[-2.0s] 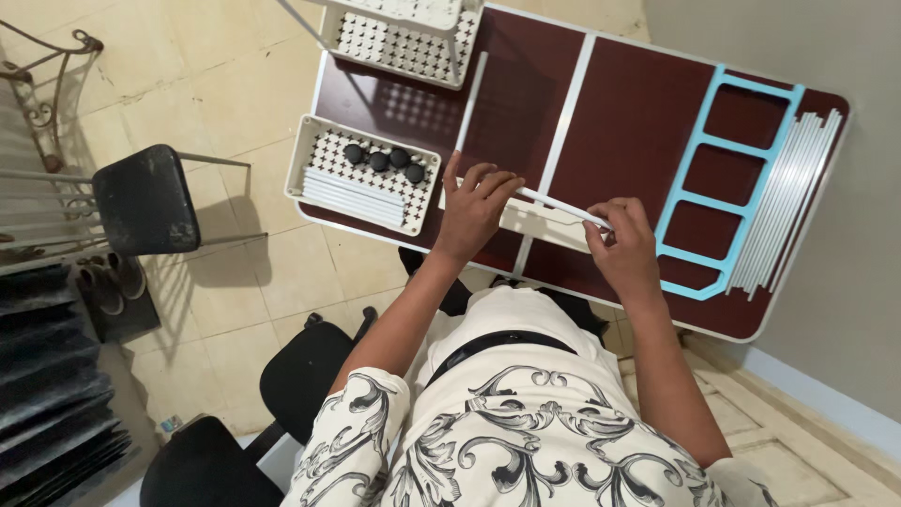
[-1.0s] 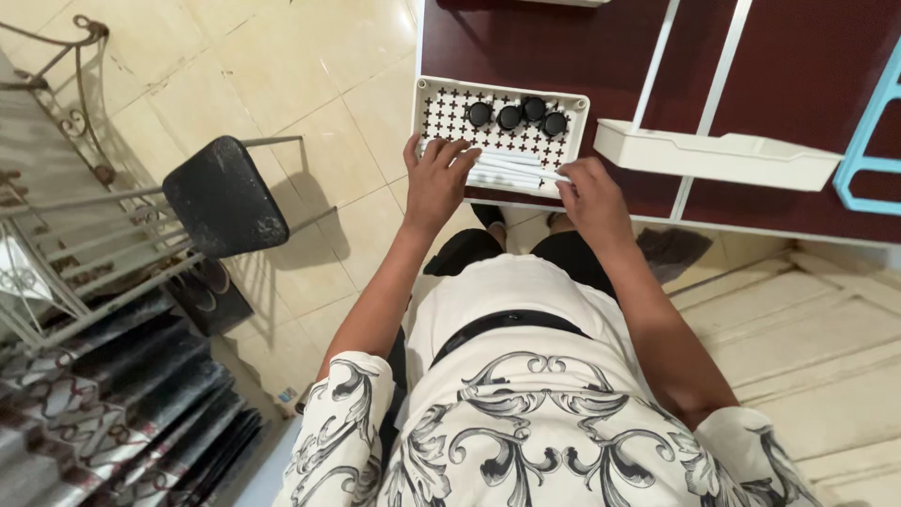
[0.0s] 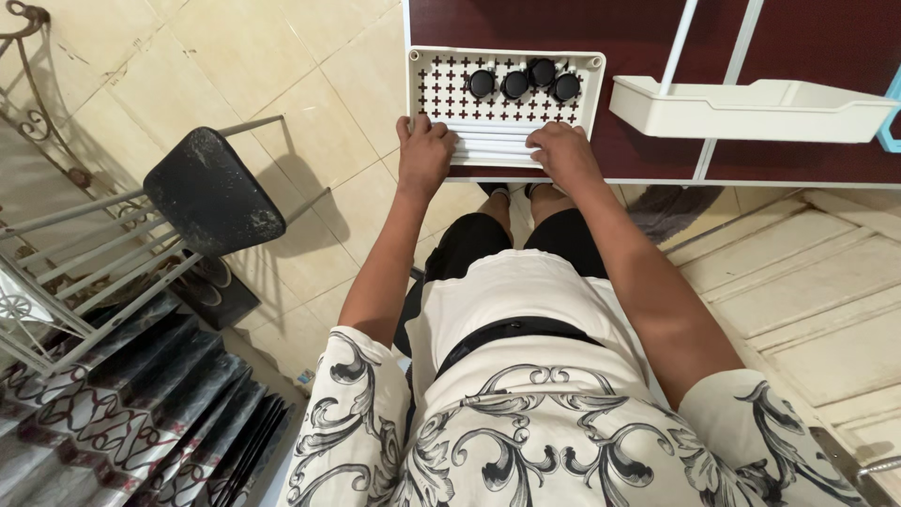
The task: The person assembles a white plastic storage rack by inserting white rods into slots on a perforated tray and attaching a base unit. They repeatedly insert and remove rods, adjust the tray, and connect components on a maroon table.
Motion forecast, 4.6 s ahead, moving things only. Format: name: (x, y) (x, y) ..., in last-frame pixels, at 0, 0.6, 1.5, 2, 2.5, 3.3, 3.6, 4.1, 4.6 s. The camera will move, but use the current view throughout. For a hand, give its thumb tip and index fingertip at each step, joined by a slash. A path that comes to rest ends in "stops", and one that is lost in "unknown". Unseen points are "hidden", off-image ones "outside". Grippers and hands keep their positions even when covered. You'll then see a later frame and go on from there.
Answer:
white rod: (679, 44) (679, 44) (679, 44) (679, 44) (679, 44) (827, 1) outside outside outside
empty white perforated tray: (750, 111) (750, 111) (750, 111) (750, 111) (697, 104) (727, 113) (668, 104) (636, 92) (682, 98)
left hand: (449, 144)/(452, 140) (456, 143)/(448, 143) (484, 134)/(480, 127) (535, 126)/(533, 89) (557, 140)/(548, 78) (602, 134)/(607, 68) (643, 130)/(664, 51) (591, 124)/(609, 50) (585, 122)/(604, 54)
right hand: (536, 154)/(531, 146) (531, 148)/(531, 147) (536, 133)/(536, 125) (611, 119)/(619, 99) (650, 124)/(663, 91) (693, 125)/(711, 77) (669, 118)/(687, 77) (652, 99)/(662, 60) (737, 16)/(718, 3)

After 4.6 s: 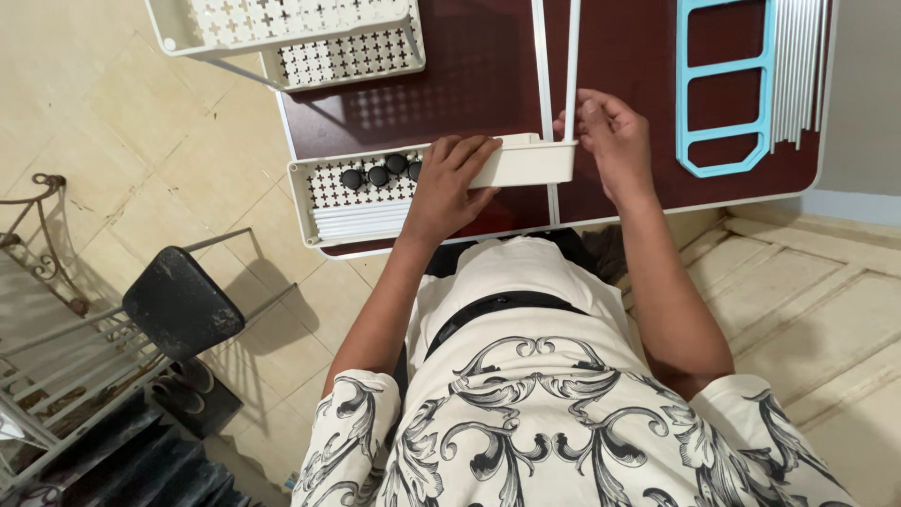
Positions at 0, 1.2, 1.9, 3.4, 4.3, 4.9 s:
white rod: (573, 68) (590, 28) (589, 36) (582, 51) (591, 67) (579, 65)
left hand: (496, 190)/(496, 140) (497, 190)/(504, 140) (491, 193)/(502, 143) (497, 194)/(505, 145) (500, 195)/(506, 146) (487, 188)/(478, 140)
right hand: (589, 105)/(576, 98) (572, 93)/(562, 101) (572, 98)/(563, 100) (582, 81)/(561, 103) (591, 76)/(568, 82) (579, 116)/(571, 120)

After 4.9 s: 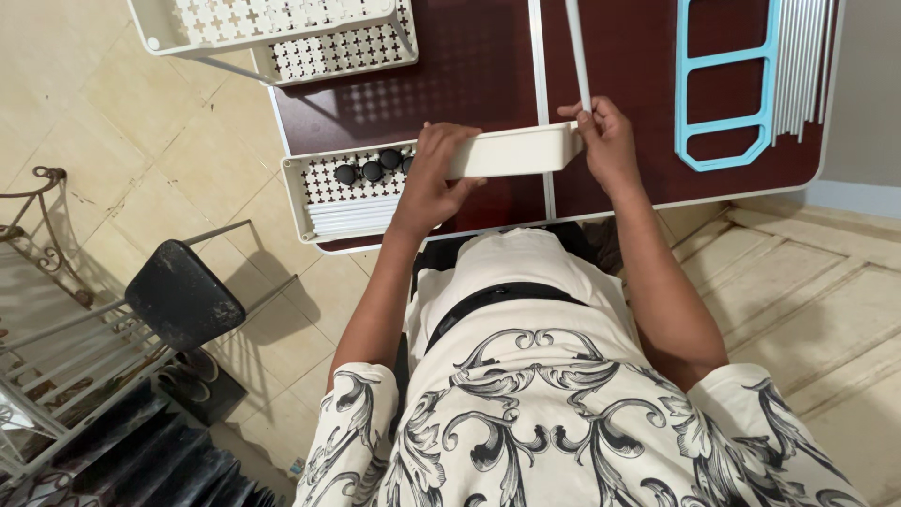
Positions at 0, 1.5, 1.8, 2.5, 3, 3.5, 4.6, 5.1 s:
white rod: (579, 59) (526, 130) (526, 148) (537, 158) (529, 157) (537, 150) (434, 225) (428, 227)
empty white perforated tray: (507, 151) (536, 128) (535, 128) (541, 138) (560, 142) stops
left hand: (486, 184)/(477, 135) (454, 186)/(459, 167) (459, 184)/(464, 182) (470, 195)/(474, 190) (494, 169)/(503, 145) (493, 158)/(494, 147) (390, 226)/(394, 220) (380, 228)/(388, 218)
right hand: (579, 110)/(571, 114) (552, 157)/(559, 143) (553, 172)/(555, 160) (558, 184)/(560, 174) (559, 174)/(559, 163) (575, 154)/(578, 141) (475, 222)/(472, 214) (473, 214)/(466, 212)

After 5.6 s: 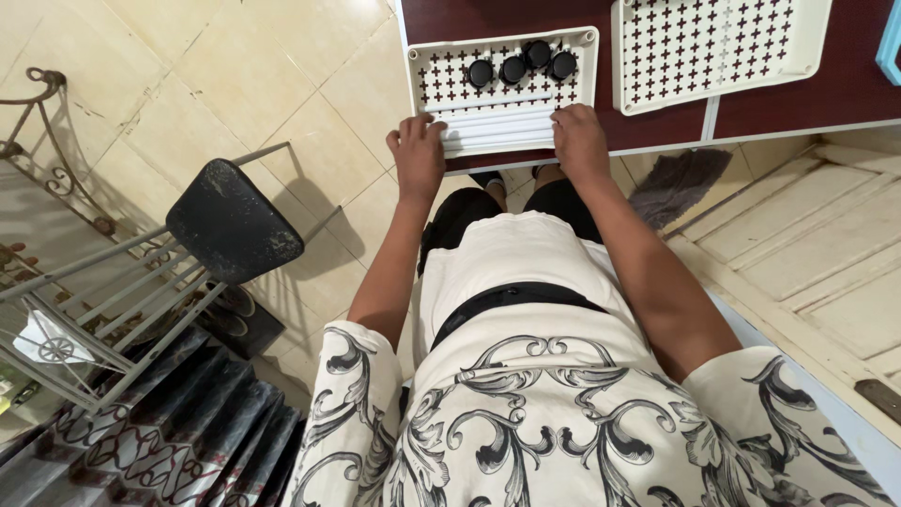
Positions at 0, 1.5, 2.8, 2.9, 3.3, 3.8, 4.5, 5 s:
white perforated tray with casters and rods: (503, 93) (571, 48) (592, 50) (591, 49) (591, 51) (589, 62) (593, 69) (530, 84)
left hand: (435, 140)/(442, 127) (456, 112)/(447, 107) (484, 112)/(479, 105) (484, 112)/(480, 106) (487, 117)/(481, 112) (491, 114)/(472, 96) (492, 113)/(481, 99) (436, 120)/(434, 105)
right hand: (556, 125)/(554, 119) (663, 83)/(674, 67) (681, 70)/(692, 57) (679, 71)/(689, 59) (679, 73)/(689, 60) (674, 62)/(687, 45) (687, 50)/(668, 56) (639, 73)/(616, 80)

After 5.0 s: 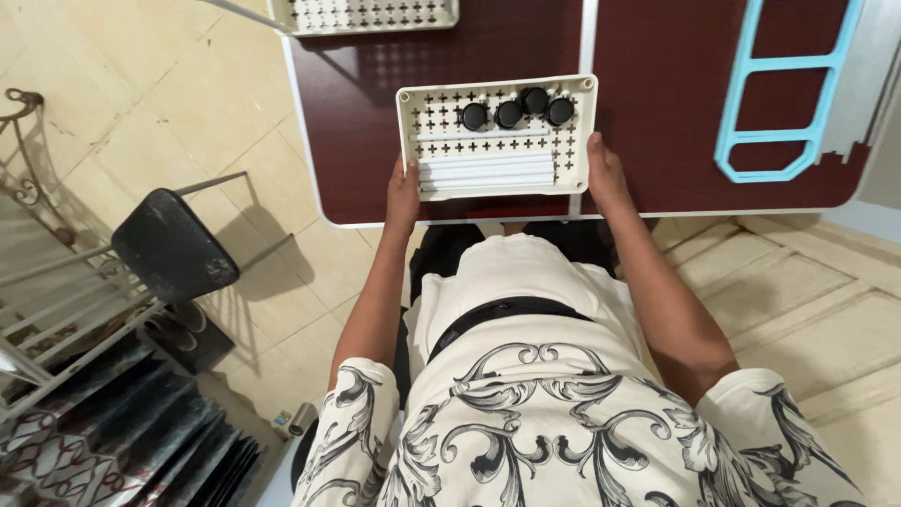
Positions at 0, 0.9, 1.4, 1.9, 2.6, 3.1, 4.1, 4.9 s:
white perforated tray with casters and rods: (496, 138) (443, 153) (439, 149) (435, 150) (356, 172) stops
white two-tier rack: (369, 16) (369, 16) (369, 16) (369, 16) (369, 16) (369, 16) outside outside
left hand: (413, 159)/(412, 146) (363, 173)/(360, 159) (362, 166)/(356, 156) (359, 169)/(356, 157) (346, 98)/(310, 69) (373, 64)/(338, 10) outside (440, 23)/(458, 4)
right hand: (595, 134)/(577, 137) (540, 155)/(522, 160) (530, 155)/(516, 152) (523, 155)/(513, 154) (529, 88)/(535, 71) (505, 11)/outside outside (575, 35)/(570, 9)

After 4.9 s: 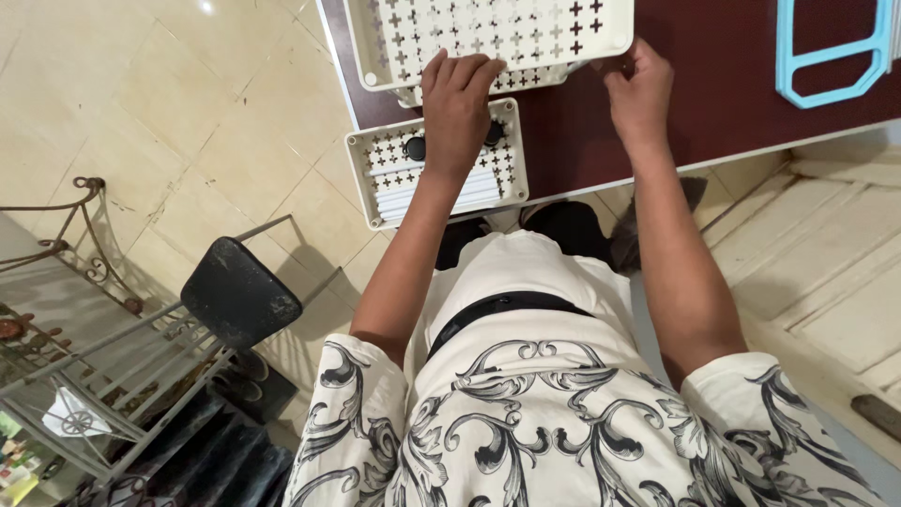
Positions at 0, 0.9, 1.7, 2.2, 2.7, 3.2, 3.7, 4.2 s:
white two-tier rack: (486, 39) (481, 112) (461, 123) (457, 112) (448, 107) (453, 104) (446, 108) (446, 106)
left hand: (481, 80)/(497, 62) (530, 134)/(532, 120) (522, 138)/(527, 131) (520, 113)/(527, 100) (532, 107)/(539, 91) (533, 110)/(541, 95) stops
right hand: (606, 63)/(598, 42) (595, 113)/(600, 105) (579, 123)/(591, 127) (595, 90)/(589, 85) (597, 68)/(608, 71) (597, 81)/(604, 85) (591, 89)/(598, 77) (588, 87)/(598, 77)

